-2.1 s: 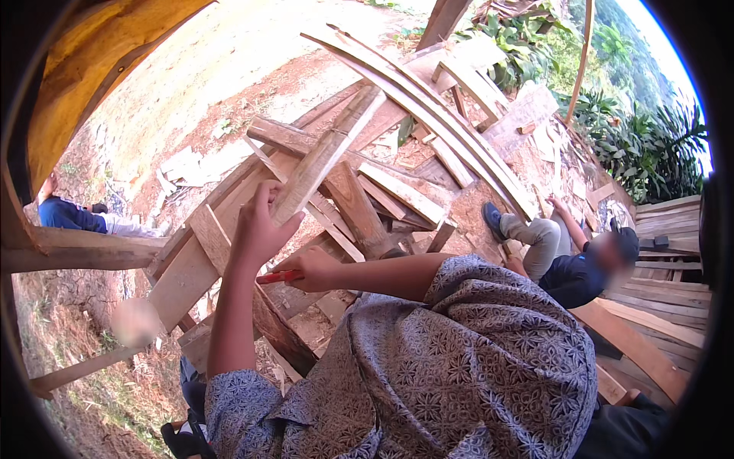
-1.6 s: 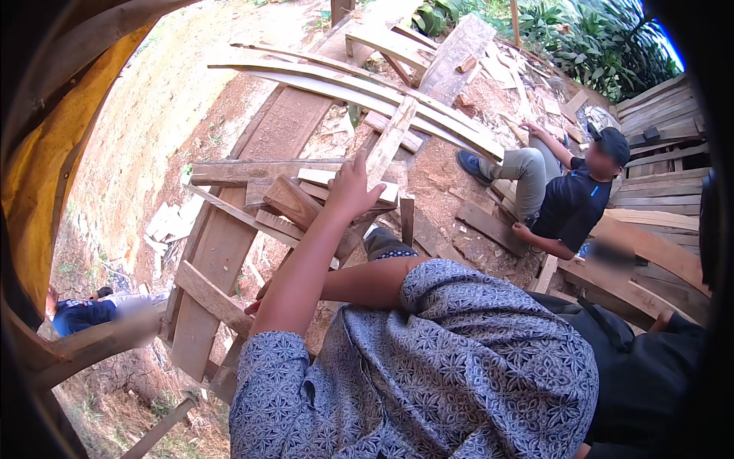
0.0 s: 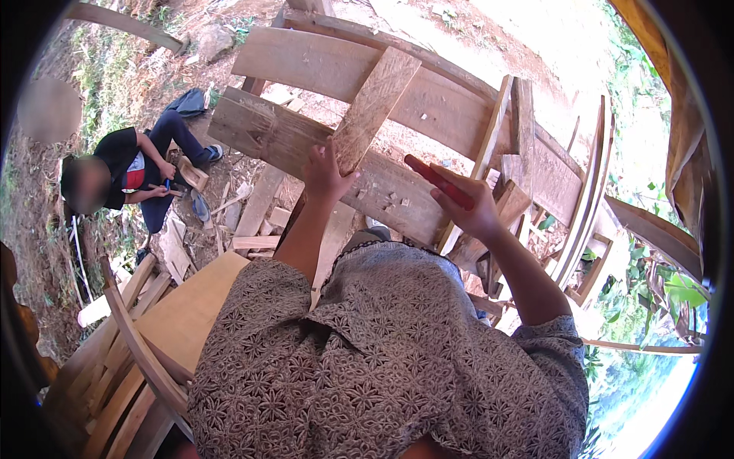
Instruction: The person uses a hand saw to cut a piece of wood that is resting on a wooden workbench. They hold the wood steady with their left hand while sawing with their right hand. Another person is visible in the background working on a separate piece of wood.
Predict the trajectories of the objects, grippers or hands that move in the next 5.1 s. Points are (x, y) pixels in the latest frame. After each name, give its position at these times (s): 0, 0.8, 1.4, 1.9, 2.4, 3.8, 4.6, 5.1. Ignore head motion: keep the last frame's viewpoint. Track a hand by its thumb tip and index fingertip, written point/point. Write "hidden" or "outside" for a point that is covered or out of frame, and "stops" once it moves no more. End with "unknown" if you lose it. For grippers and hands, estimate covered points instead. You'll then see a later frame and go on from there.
hand saw with red handle: (407, 160) (359, 134) (399, 151) (402, 153) (408, 163) (399, 147) (392, 140) (375, 133)
wooden plank with a dark jagged end: (342, 155) (344, 159) (339, 153) (340, 155) (339, 153) (327, 148) (335, 157) (333, 166)
left hand: (357, 171)/(329, 139) (345, 134)/(337, 134) (335, 131)/(327, 131) (336, 129)/(328, 131) (336, 131)/(330, 132) (322, 127)/(315, 130) (336, 126)/(332, 132) (341, 127)/(339, 132)
right hand: (436, 195)/(436, 167) (395, 164)/(386, 136) (431, 186)/(428, 159) (438, 193)/(433, 163) (443, 200)/(439, 171) (435, 184)/(429, 154) (437, 175)/(428, 146) (424, 158)/(410, 132)

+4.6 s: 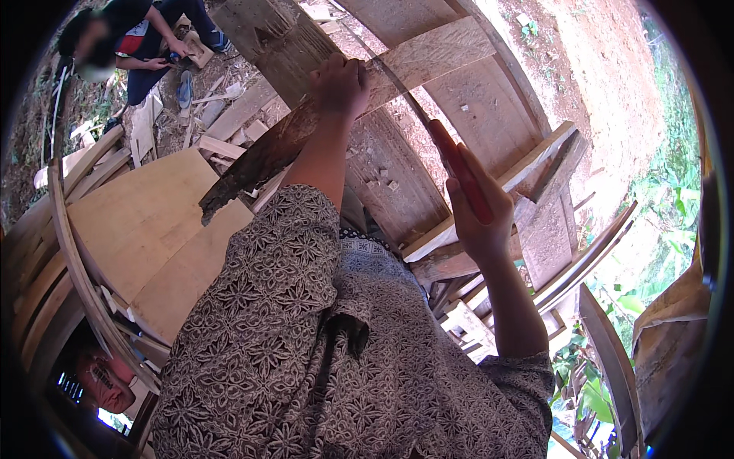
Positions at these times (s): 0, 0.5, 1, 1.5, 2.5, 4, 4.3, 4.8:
hand saw with red handle: (422, 117) (409, 99) (387, 74) (418, 119) (401, 92) (426, 139) (447, 149) (368, 52)
right hand: (453, 186)/(462, 149) (456, 167)/(458, 124) (406, 124)/(415, 91) (435, 184)/(448, 153) (413, 146)/(427, 116) (444, 212)/(457, 185) (471, 225)/(487, 191) (395, 86)/(396, 61)

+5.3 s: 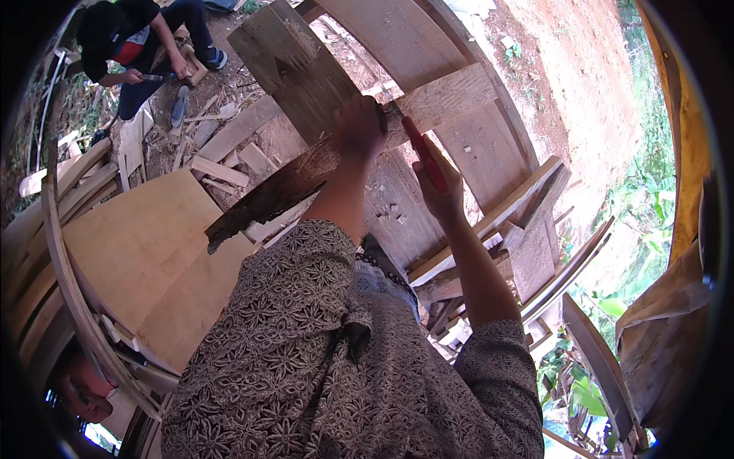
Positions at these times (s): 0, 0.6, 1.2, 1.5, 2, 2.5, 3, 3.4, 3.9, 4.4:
hand saw with red handle: (404, 117) (460, 188) (397, 104) (407, 122) (467, 199) (408, 127) (426, 164) (489, 210) (457, 249) (428, 203)
wooden plank with a dark jagged end: (350, 137) (351, 140) (354, 137) (354, 135) (350, 140) (351, 143) (354, 137) (357, 141) (341, 141) (334, 148)
left hand: (379, 109)/(369, 107) (377, 105)/(370, 105) (377, 109)/(369, 107) (376, 106)/(367, 104) (377, 104)/(368, 104) (381, 110)/(372, 109) (377, 104)/(368, 103) (327, 136)/(309, 114) (298, 199)/(279, 155) (333, 180)/(298, 135)
right hand: (414, 167)/(425, 137) (485, 251)/(490, 215) (406, 144)/(415, 119) (417, 169)/(428, 144) (494, 268)/(502, 231) (423, 174)/(431, 146) (432, 214)/(444, 190) (480, 298)/(485, 276) (449, 327)/(450, 307) (429, 264)/(447, 242)

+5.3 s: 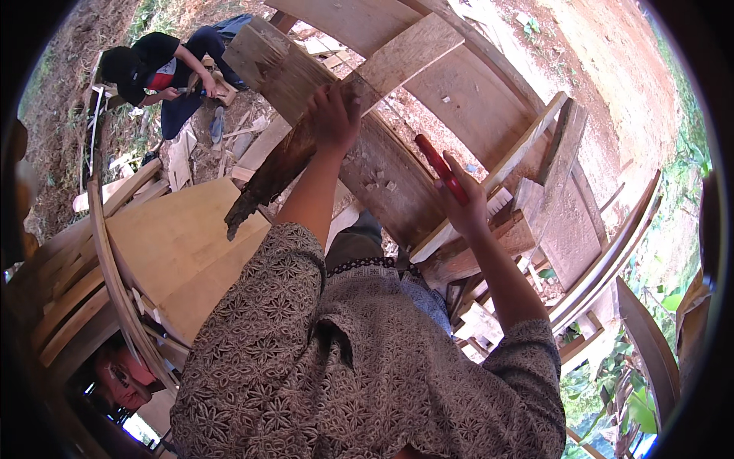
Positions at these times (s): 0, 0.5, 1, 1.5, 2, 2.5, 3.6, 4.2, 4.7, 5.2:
hand saw with red handle: (411, 129) (404, 141) (406, 125) (400, 133) (416, 141) (413, 138) (416, 134) (428, 142) (432, 130) (377, 87)
wooden plank with a dark jagged end: (334, 109) (338, 107) (336, 108) (334, 111) (333, 113) (334, 118) (331, 105) (318, 97) (326, 97) (327, 93)
left hand: (357, 100)/(337, 83) (358, 99)/(338, 82) (359, 100)/(338, 83) (361, 102)/(340, 84) (362, 102)/(341, 83) (361, 101)/(341, 85) (355, 95)/(333, 79) (340, 81)/(324, 67) (347, 86)/(333, 66) (343, 84)/(331, 65)
right hand: (437, 187)/(444, 154) (434, 191)/(432, 158) (433, 163)/(433, 141) (424, 175)/(426, 152) (441, 188)/(442, 168) (440, 179)/(442, 157) (441, 176)/(441, 155) (461, 188)/(460, 162) (469, 230)/(480, 196) (399, 127)/(402, 100)

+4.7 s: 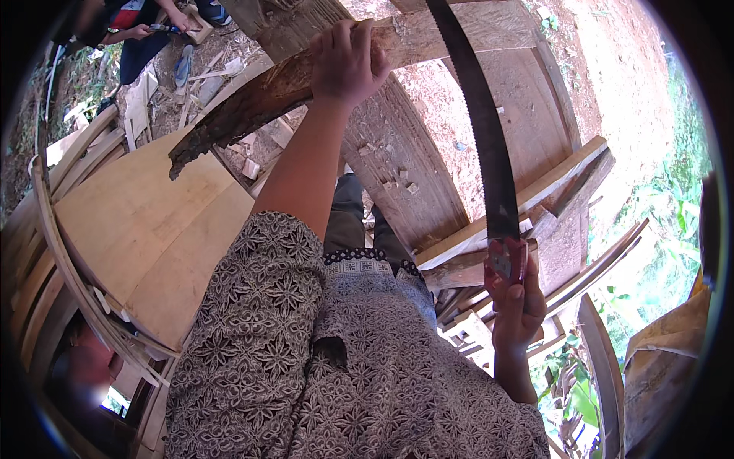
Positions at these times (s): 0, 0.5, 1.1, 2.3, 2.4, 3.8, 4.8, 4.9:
hand saw with red handle: (492, 155) (435, 76) (427, 71) (426, 79) (425, 80) (426, 70) (432, 83) (437, 83)
right hand: (514, 284)/(523, 243) (451, 135)/(461, 102) (445, 129)/(451, 98) (453, 142)/(453, 109) (451, 142)/(452, 110) (445, 127)/(452, 97) (454, 145)/(461, 111) (457, 152)/(461, 118)

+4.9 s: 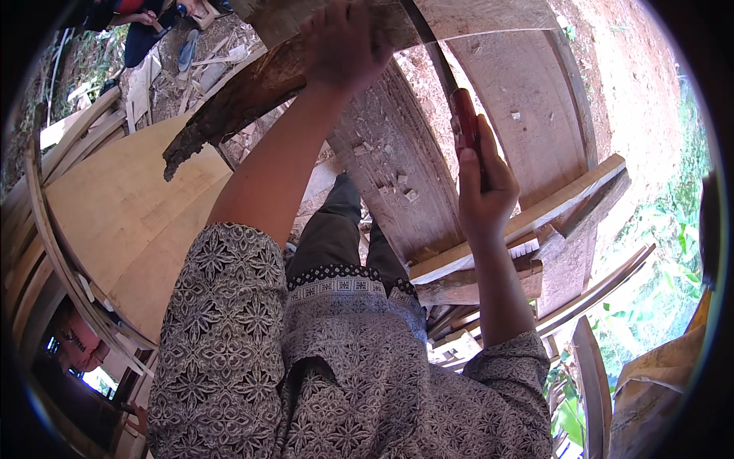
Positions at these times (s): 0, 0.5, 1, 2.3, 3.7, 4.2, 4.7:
hand saw with red handle: (450, 80) (451, 87) (457, 119) (445, 64) (437, 44) (442, 54) (427, 55)
right hand: (467, 161)/(474, 123) (471, 161)/(481, 123) (476, 197)/(488, 161) (465, 133)/(472, 101) (453, 111)/(463, 81) (455, 114)/(465, 79) (434, 145)/(451, 79)

